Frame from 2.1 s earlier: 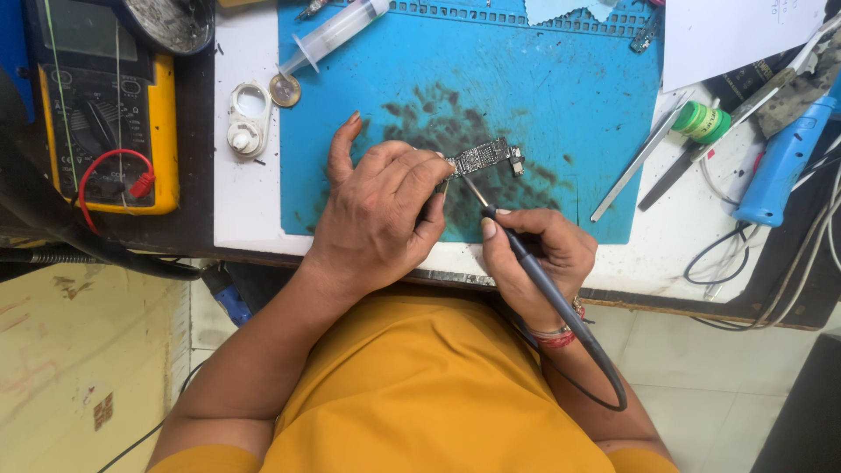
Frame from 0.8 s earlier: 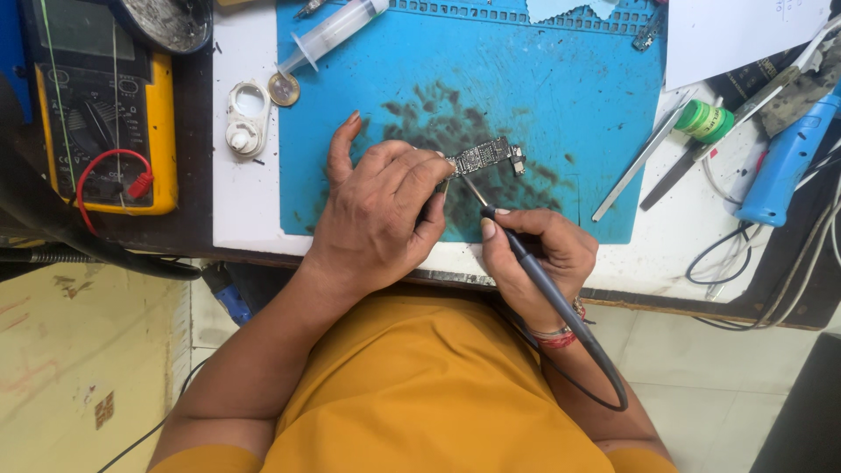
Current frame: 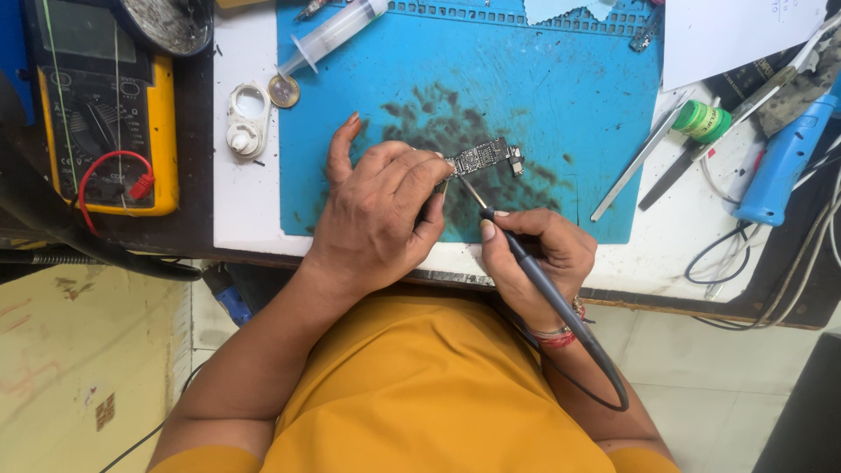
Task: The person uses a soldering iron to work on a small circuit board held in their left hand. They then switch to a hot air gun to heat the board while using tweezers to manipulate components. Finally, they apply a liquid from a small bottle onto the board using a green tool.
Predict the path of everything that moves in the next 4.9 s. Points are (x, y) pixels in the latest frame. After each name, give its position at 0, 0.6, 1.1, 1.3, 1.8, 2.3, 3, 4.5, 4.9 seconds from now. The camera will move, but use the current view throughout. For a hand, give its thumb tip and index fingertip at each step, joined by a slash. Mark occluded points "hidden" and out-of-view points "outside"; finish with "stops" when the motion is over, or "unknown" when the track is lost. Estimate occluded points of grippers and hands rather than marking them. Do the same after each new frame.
dark grey soldering iron: (527, 264) (526, 264) (529, 263) (529, 263) (528, 263) (547, 263) (535, 272) (536, 259) (536, 256)
left hand: (438, 194)/(446, 165) (439, 194)/(446, 165) (439, 194)/(447, 166) (439, 194)/(447, 166) (439, 194)/(447, 166) (438, 198)/(445, 166) (446, 201)/(442, 162) (454, 198)/(445, 162) (455, 198)/(446, 163)
right hand: (490, 223)/(502, 221) (490, 222)/(501, 219) (494, 221)/(504, 219) (493, 219)/(505, 217) (491, 220)/(504, 219) (516, 222)/(531, 216) (500, 225)/(515, 221) (498, 217)/(510, 213) (498, 216)/(510, 210)

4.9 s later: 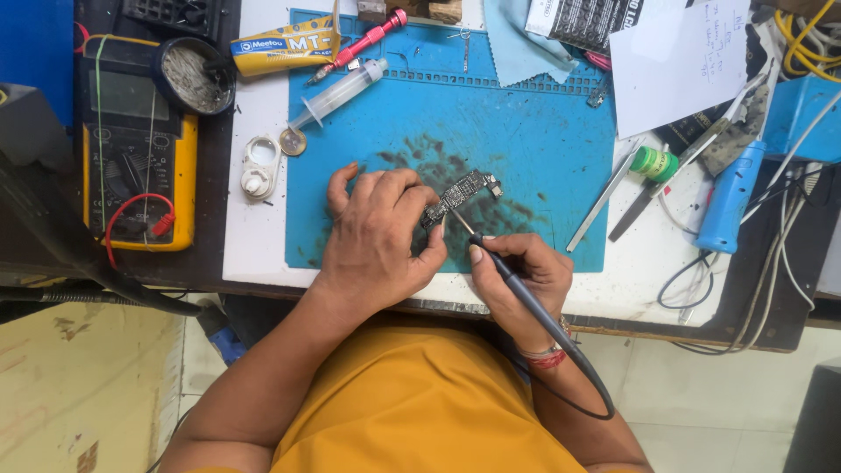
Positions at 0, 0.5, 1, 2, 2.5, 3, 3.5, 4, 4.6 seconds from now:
small circuit board: (459, 193) (457, 192) (457, 193) (459, 191) (460, 192) (460, 191) (452, 210) stops
left hand: (439, 232)/(431, 200) (439, 231)/(430, 200) (439, 233)/(430, 200) (440, 232)/(432, 201) (440, 232)/(432, 201) (440, 232)/(432, 201) (424, 214)/(435, 185) (444, 247)/(430, 189) (444, 244)/(429, 191)

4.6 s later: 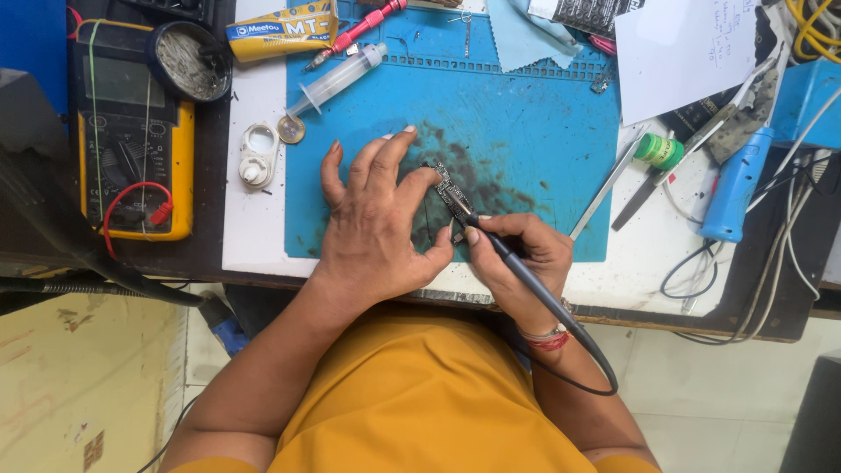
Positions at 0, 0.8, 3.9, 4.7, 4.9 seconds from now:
black and yellow hot air gun: (26, 184) (26, 184) outside (426, 265) (459, 240)
left hand: (446, 234)/(431, 180) (446, 234)/(431, 180) (27, 270)/outside (345, 339)/(326, 314) (421, 438)/(411, 394)
right hand: (473, 231)/(483, 222) (475, 229)/(484, 221) (220, 48)/(253, 51) (390, 316)/(365, 305) (415, 267)/(417, 244)

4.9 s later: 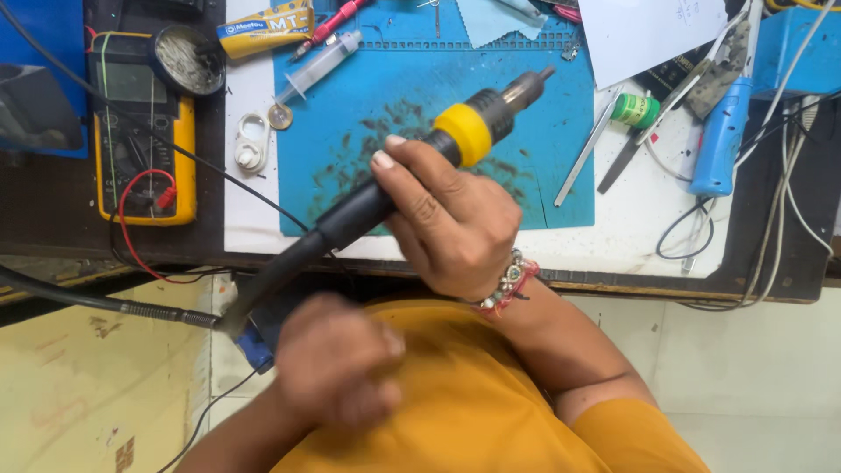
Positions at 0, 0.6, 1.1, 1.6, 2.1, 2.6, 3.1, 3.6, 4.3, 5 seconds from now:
black and yellow hot air gun: (423, 160) (331, 23) (318, 39) (328, 41) (326, 36) (327, 24) (332, 23) stops
metal tweezers: (586, 148) (586, 148) (578, 120) (577, 110) (577, 136) (508, 140) (491, 141) stops
left hand: (405, 370)/(394, 328) (253, 32)/(281, 45) outside/(311, 7) outside/(332, 1) outside/(346, 12) outside/(353, 15) outside/(359, 22) outside/(363, 20) outside/(367, 27) outside/(368, 27)
right hand: (388, 197)/(380, 159) (542, 156)/(590, 152) (584, 152)/(592, 154) (584, 150)/(591, 158) (582, 151)/(595, 145) (496, 164)/(505, 144) (478, 165)/(484, 151) stops

